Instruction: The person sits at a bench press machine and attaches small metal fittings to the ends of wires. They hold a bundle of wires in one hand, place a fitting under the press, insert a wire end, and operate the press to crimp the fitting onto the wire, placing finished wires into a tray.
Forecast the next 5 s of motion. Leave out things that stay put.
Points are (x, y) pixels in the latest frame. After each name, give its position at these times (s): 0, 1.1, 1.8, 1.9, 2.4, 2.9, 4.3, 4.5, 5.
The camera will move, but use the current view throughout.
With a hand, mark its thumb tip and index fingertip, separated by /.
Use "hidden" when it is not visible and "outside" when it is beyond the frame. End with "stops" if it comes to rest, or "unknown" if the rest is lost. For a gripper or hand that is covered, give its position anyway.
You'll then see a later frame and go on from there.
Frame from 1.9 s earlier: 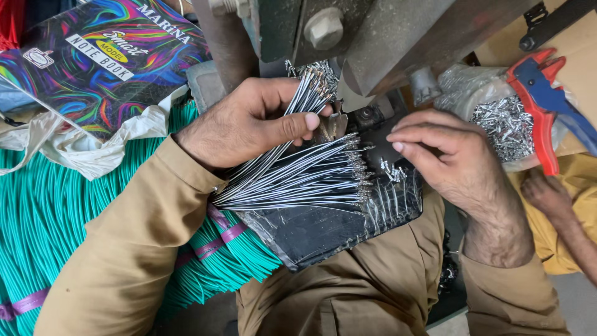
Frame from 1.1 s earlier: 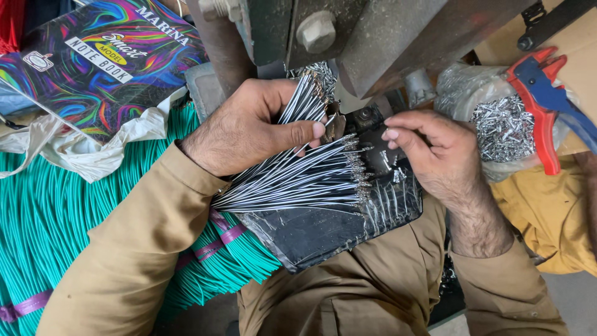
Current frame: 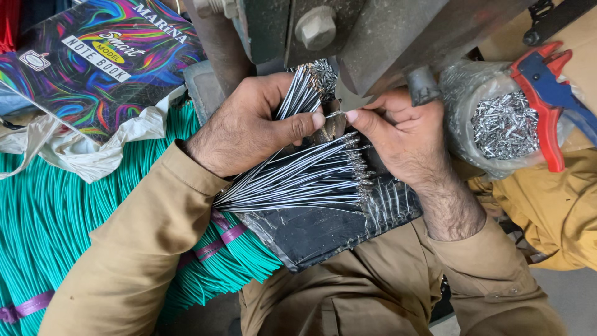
bundle of grey striped wires: (299, 99) (341, 115) (335, 102) (339, 105) (361, 117) (377, 117) (439, 118) (444, 114) (420, 114)
small metal fitting: hidden (406, 120) (358, 112) (360, 115) hidden hidden hidden hidden hidden
small metal fitting: hidden hidden hidden hidden hidden (422, 154) (422, 154) (473, 154) (457, 138)
left hand: (324, 122)/(321, 115) (354, 133)/(355, 125) (350, 116)/(347, 117) (356, 122)/(352, 122) (380, 137)/(376, 127) (395, 135)/(391, 130) (455, 140)/(450, 128) (456, 131)/(454, 125) (431, 132)/(428, 129)
right hand: (355, 116)/(353, 108) (408, 120)/(411, 114) (369, 112)/(368, 107) (373, 116)/(372, 113) (408, 140)/(405, 133) (432, 156)/(438, 150) (486, 148)/(481, 138) (486, 159)/(485, 149) (465, 143)/(468, 138)

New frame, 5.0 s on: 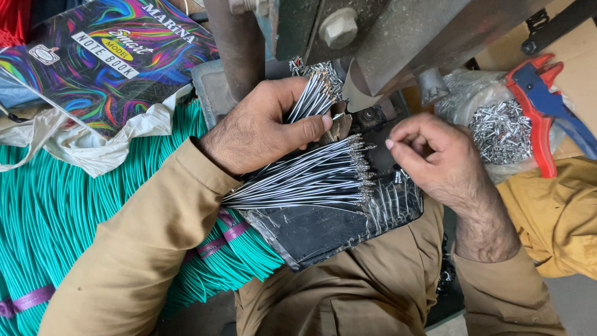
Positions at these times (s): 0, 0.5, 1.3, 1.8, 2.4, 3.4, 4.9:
bundle of grey striped wires: (312, 102) (311, 101) (311, 103) (310, 105) (310, 98) (319, 103) (326, 110)
small metal fitting: (388, 140) (346, 116) (343, 116) hidden hidden hidden hidden
small metal fitting: hidden hidden hidden hidden (378, 145) (348, 116) hidden
left hand: (326, 126)/(326, 123) (324, 125)/(324, 120) (328, 125)/(328, 121) (332, 127)/(326, 123) (326, 119)/(324, 119) (332, 122)/(332, 119) (342, 130)/(341, 127)
right hand: (391, 145)/(394, 139) (361, 116)/(360, 110) (358, 118)/(359, 117) (382, 145)/(379, 134) (382, 151)/(392, 143) (358, 116)/(356, 111) (401, 152)/(403, 148)

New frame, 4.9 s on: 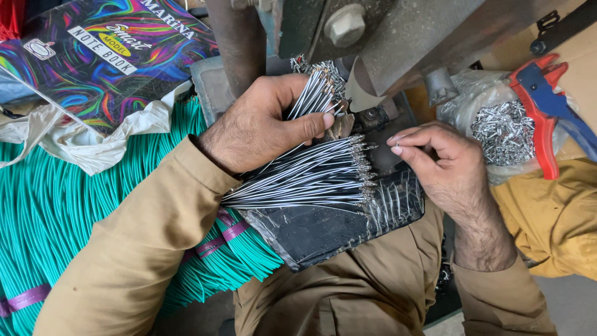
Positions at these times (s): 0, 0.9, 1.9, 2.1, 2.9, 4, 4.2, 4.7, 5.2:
small metal fitting: (392, 146) (345, 109) hidden hidden hidden hidden hidden hidden hidden
small metal fitting: hidden hidden (395, 144) (395, 142) (351, 110) hidden hidden hidden hidden
pinch of small metal fittings: hidden hidden hidden hidden hidden hidden hidden (495, 121) (434, 161)
right hand: (399, 151)/(402, 147) (360, 111)/(361, 101) (397, 138)/(394, 124) (396, 149)/(398, 132) (364, 110)/(366, 106) (482, 112)/(486, 100) (476, 133)/(486, 111) (495, 128)/(498, 116) (439, 165)/(437, 153)

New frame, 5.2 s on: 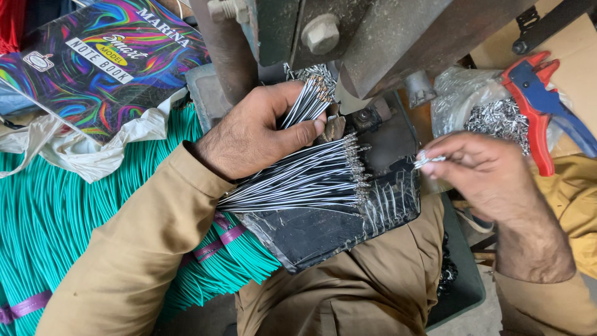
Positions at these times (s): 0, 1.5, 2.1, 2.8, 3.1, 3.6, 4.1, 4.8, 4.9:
pinch of small metal fittings: (427, 161) hidden hidden (393, 173) stops
small metal fitting: hidden hidden hidden hidden hidden hidden (399, 129) (382, 131) (370, 121)
left hand: (321, 129)/(326, 116) (328, 138)/(329, 129) (328, 138)/(329, 129) (326, 130)/(326, 128) stops
right hand: (432, 166)/(429, 153) (387, 170)/(386, 164) (380, 173)/(375, 168) (399, 159)/(398, 154) (406, 163)/(404, 158) (398, 146)/(393, 142) (414, 131)/(412, 125) (393, 130)/(393, 122) (385, 125)/(383, 118)

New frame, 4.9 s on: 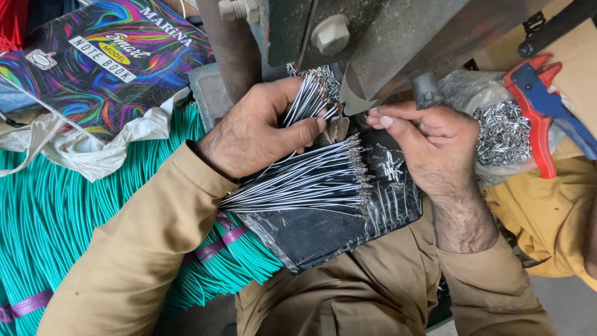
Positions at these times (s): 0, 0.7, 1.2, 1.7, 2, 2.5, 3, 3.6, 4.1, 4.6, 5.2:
bundle of grey striped wires: (305, 103) (312, 107) (310, 108) (312, 107) (309, 109) (309, 108) (311, 111) (314, 112) (315, 115) (311, 112) (314, 110)
small metal fitting: (369, 115) (345, 120) (344, 121) hidden hidden hidden hidden hidden hidden hidden hidden
small metal fitting: hidden hidden hidden hidden (405, 154) (399, 131) (350, 125) (350, 128) hidden hidden hidden
small metal fitting: hidden hidden hidden hidden hidden hidden hidden hidden (390, 157) (378, 122) (349, 125)
left hand: (323, 128)/(324, 117) (328, 132)/(330, 126) (325, 133)/(330, 121) (331, 135)/(333, 127) (331, 137)/(327, 129) (331, 132)/(330, 131) (333, 136)/(332, 133) (331, 138)/(330, 132) (336, 144)/(338, 136) (333, 143)/(337, 126) (331, 137)/(329, 133)
right hand: (385, 119)/(382, 112) (359, 123)/(358, 114) (361, 124)/(361, 117) (415, 155)/(410, 140) (414, 158)/(415, 148) (411, 129)/(410, 123) (368, 127)/(367, 119) (366, 130)/(366, 123) (400, 162)/(399, 150) (395, 126)/(388, 122) (365, 126)/(365, 122)

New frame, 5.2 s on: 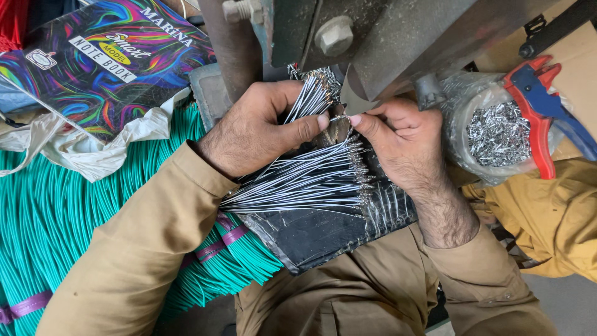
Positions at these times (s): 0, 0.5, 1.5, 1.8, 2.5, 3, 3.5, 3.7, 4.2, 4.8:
small metal fitting: hidden hidden (400, 131) (347, 117) (341, 117) hidden hidden hidden hidden hidden
small metal fitting: hidden hidden hidden hidden hidden hidden hidden (372, 156) (382, 117) (342, 116)
right hand: (355, 118)/(355, 115) (355, 123)/(354, 115) (402, 130)/(400, 124) (368, 119)/(367, 115) (355, 120)/(354, 113) (380, 160)/(382, 150) (378, 166)/(378, 155) (380, 161)/(380, 152) (387, 122)/(387, 115) (355, 118)/(355, 112)

